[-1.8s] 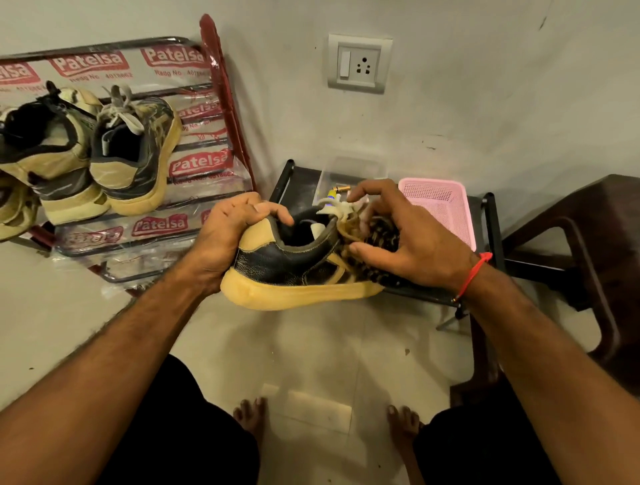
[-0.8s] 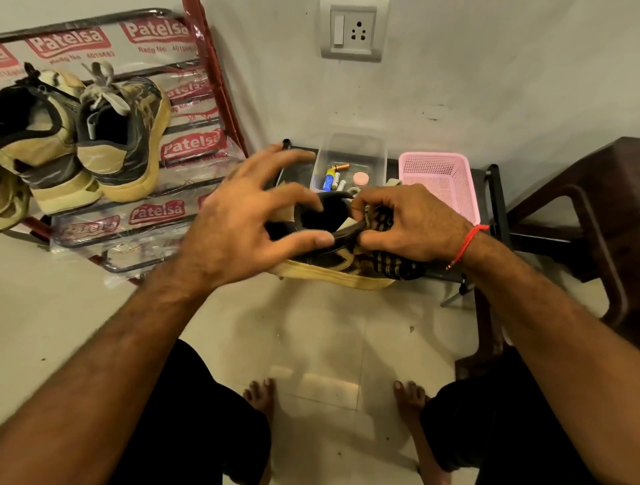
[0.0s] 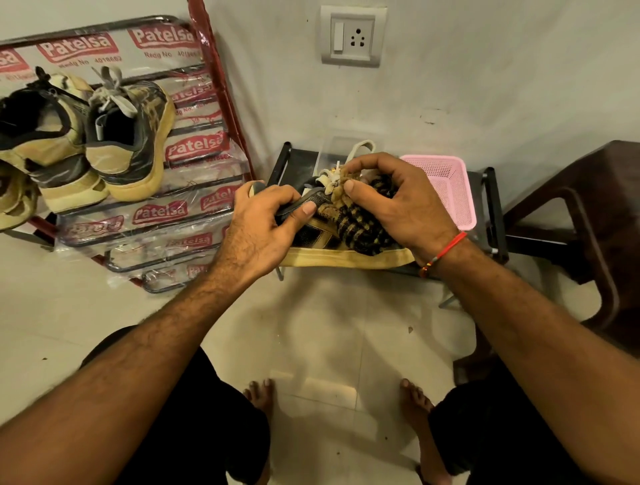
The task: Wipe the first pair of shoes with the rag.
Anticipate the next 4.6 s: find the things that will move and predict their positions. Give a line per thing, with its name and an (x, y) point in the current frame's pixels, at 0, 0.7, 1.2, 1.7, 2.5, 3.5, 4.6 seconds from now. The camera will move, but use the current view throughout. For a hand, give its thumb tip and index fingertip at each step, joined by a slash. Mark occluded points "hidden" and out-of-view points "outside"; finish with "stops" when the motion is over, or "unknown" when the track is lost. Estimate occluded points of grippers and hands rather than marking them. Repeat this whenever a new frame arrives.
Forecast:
black and tan sneaker with white laces: (322, 228) (315, 206) (332, 215) (306, 219) (333, 207) (327, 202) (337, 220)
black and yellow striped rag: (362, 218) (375, 194) (396, 215) (332, 201) (330, 215) (387, 191) (405, 203)
left hand: (312, 204)/(303, 214) (309, 169)/(305, 170) (324, 180)/(321, 177) (285, 190)/(293, 188) (300, 199)/(310, 196) (292, 189)/(296, 191) (299, 196)/(303, 199)
right hand: (348, 181)/(346, 169) (380, 150)/(383, 135) (387, 177)/(390, 160) (321, 201)/(319, 166) (335, 216)/(321, 193) (389, 188)/(381, 171) (410, 195)/(400, 185)

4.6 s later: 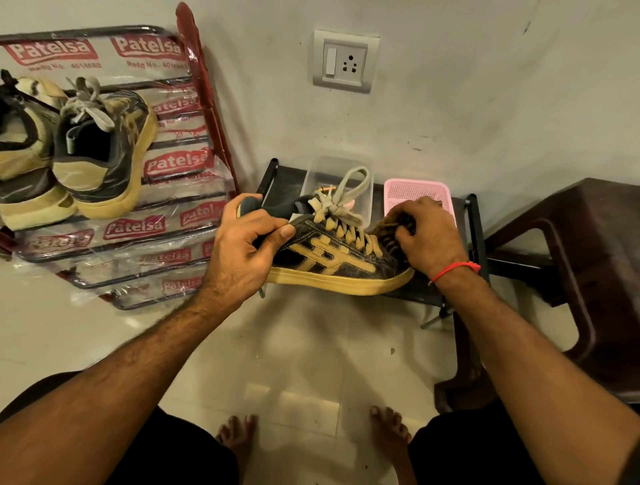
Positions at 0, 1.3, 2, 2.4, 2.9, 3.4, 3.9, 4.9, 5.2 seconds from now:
black and tan sneaker with white laces: (325, 250) (296, 287) (334, 236) (322, 285) (299, 268) (275, 257) (278, 266) (276, 273) (279, 269)
black and yellow striped rag: (394, 232) (364, 310) (384, 268) (380, 304) (341, 278) (294, 301) (289, 313) (301, 325) (341, 280)
left hand: (286, 225)/(291, 227) (294, 237)/(302, 221) (314, 246)/(308, 229) (316, 287)/(316, 237) (286, 229)/(273, 224) (265, 216)/(255, 219) (268, 219)/(265, 221) (261, 221)/(264, 222) (256, 212)/(258, 201)
right hand: (398, 225)/(389, 214) (318, 286)/(319, 249) (349, 233)/(352, 210) (333, 283)/(330, 260) (317, 245)/(313, 215) (292, 314)/(277, 292) (297, 310)/(279, 291) (302, 340)/(279, 328) (330, 273)/(314, 252)

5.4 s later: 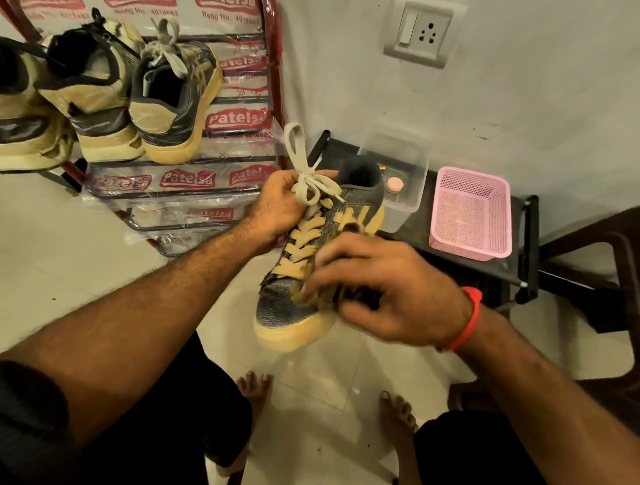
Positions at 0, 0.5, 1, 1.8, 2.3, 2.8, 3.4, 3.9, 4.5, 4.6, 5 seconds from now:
black and tan sneaker with white laces: (315, 245) (323, 255) (321, 261) (309, 269) (314, 255) (307, 246) (308, 273) (306, 296) (329, 269) (329, 267) (331, 238)
black and yellow striped rag: (348, 285) (299, 300) (393, 210) (321, 274) (356, 238) (386, 222) (420, 228) (414, 286) (405, 279) (406, 276) (431, 218)
left hand: (321, 191)/(333, 180) (338, 213)/(351, 198) (329, 193)/(345, 188) (335, 193)/(343, 198) (323, 179)/(330, 185) (313, 179)/(318, 179) (331, 207)/(353, 214) (342, 244)/(356, 249) (375, 248)/(367, 243) (378, 233)/(364, 240) (331, 184)/(340, 200)
right hand: (339, 293)/(310, 275) (323, 297)/(300, 284) (371, 220)/(378, 199) (317, 280)/(308, 271) (363, 249)/(352, 241) (382, 235)/(373, 228) (421, 235)/(385, 188) (378, 286)/(367, 260) (367, 255)/(369, 241) (369, 252)/(370, 241) (415, 183)/(421, 169)

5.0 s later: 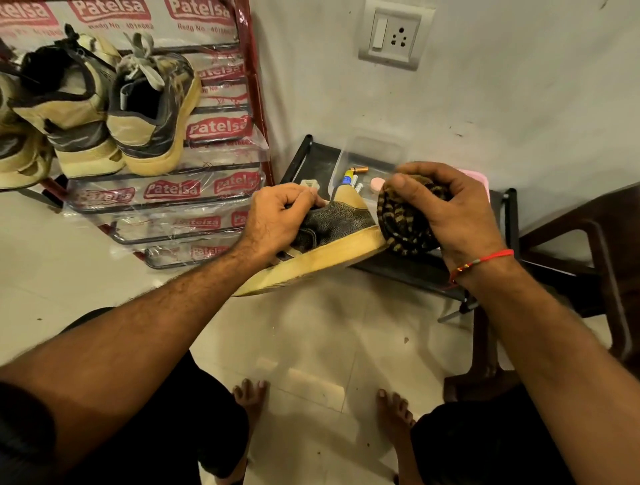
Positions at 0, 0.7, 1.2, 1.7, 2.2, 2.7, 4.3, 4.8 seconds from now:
black and tan sneaker with white laces: (315, 240) (320, 247) (311, 258) (320, 239) (325, 237) (318, 260) hidden hidden
black and yellow striped rag: (408, 215) (387, 214) (352, 248) (404, 246) (387, 255) (336, 240) (351, 234) (379, 208)
left hand: (312, 187)/(322, 202) (319, 193)/(305, 228) (325, 200)/(311, 233) (316, 180)/(322, 199) (333, 179)/(339, 203) (338, 197)/(326, 224) unknown
right hand: (391, 182)/(396, 168) (373, 230)/(351, 203) (349, 258)/(327, 240) (385, 244)/(360, 194) (364, 244)/(353, 213) (345, 237)/(328, 214) (346, 227)/(340, 206) (373, 210)/(369, 189)

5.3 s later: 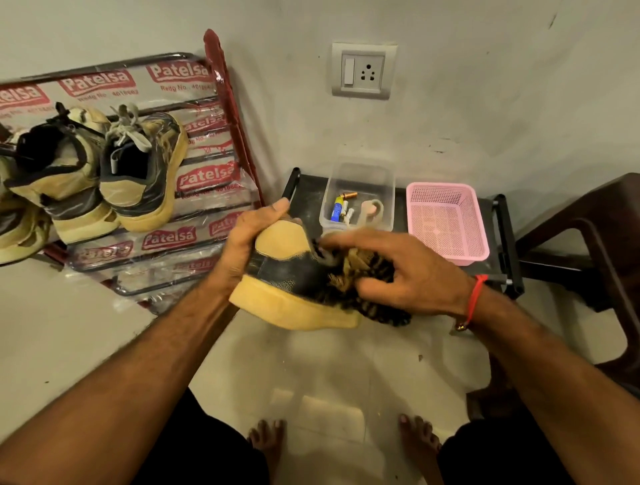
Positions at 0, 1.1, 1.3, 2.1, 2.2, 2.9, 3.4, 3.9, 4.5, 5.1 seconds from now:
black and tan sneaker with white laces: (300, 275) (342, 272) (342, 244) (351, 231) (352, 232) (348, 231) (341, 224) (336, 217) (250, 193) (149, 142)
black and yellow striped rag: (368, 282) (368, 273) (396, 225) (419, 218) (409, 220) (431, 213) (410, 215) (331, 296) (333, 209) (290, 197)
left hand: (296, 208)/(294, 239) (346, 283)/(316, 202) (330, 246)/(284, 190) (331, 241)/(284, 178) (331, 239)/(284, 179) (318, 236)/(275, 175) (313, 229)/(270, 171) (313, 223)/(257, 177) (231, 210)/(150, 173) (198, 159)/(125, 163)
right hand: (355, 280)/(327, 243) (344, 261)/(343, 250) (390, 198)/(393, 191) (422, 227)/(417, 203) (398, 230)/(392, 204) (440, 219)/(433, 196) (424, 219)/(418, 195) (326, 292)/(313, 271) (336, 199)/(338, 176) (292, 191)/(296, 165)

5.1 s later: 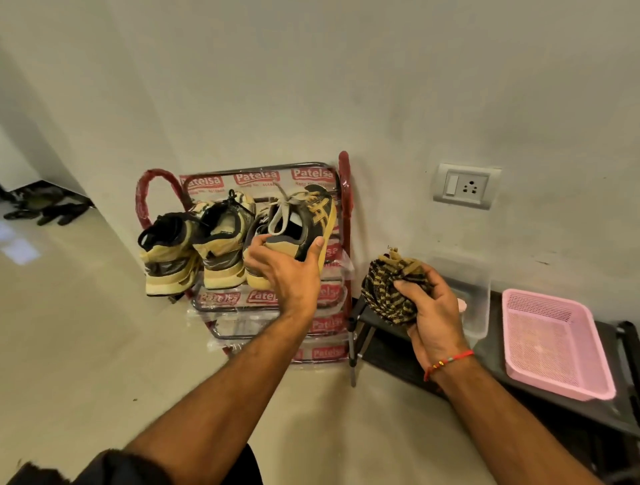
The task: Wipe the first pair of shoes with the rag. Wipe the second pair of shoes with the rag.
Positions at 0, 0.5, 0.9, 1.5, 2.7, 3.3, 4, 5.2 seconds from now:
black and tan sneaker with white laces: (293, 228) (324, 222) (324, 239) stops
black and yellow striped rag: (393, 287) (394, 283) (391, 284) (388, 291) (490, 377) (433, 377) (429, 383) (448, 351)
black and tan sneaker with white laces: (258, 250) (258, 250) (276, 223) (267, 215) (418, 388) (407, 380) (416, 401) (424, 397)
left hand: (322, 243)/(271, 239) (351, 241)/(310, 231) (290, 237)/(289, 231) (273, 197)/(268, 201) (408, 339)/(408, 372) (406, 328)/(415, 354) (411, 348)/(424, 365) (412, 351)/(421, 354)
right hand: (396, 282)/(402, 261) (397, 278)/(404, 257) (394, 279)/(399, 258) (391, 285)/(395, 266) (480, 370)/(481, 334) (442, 391)/(426, 357) (444, 391)/(425, 361) (455, 357)/(449, 328)

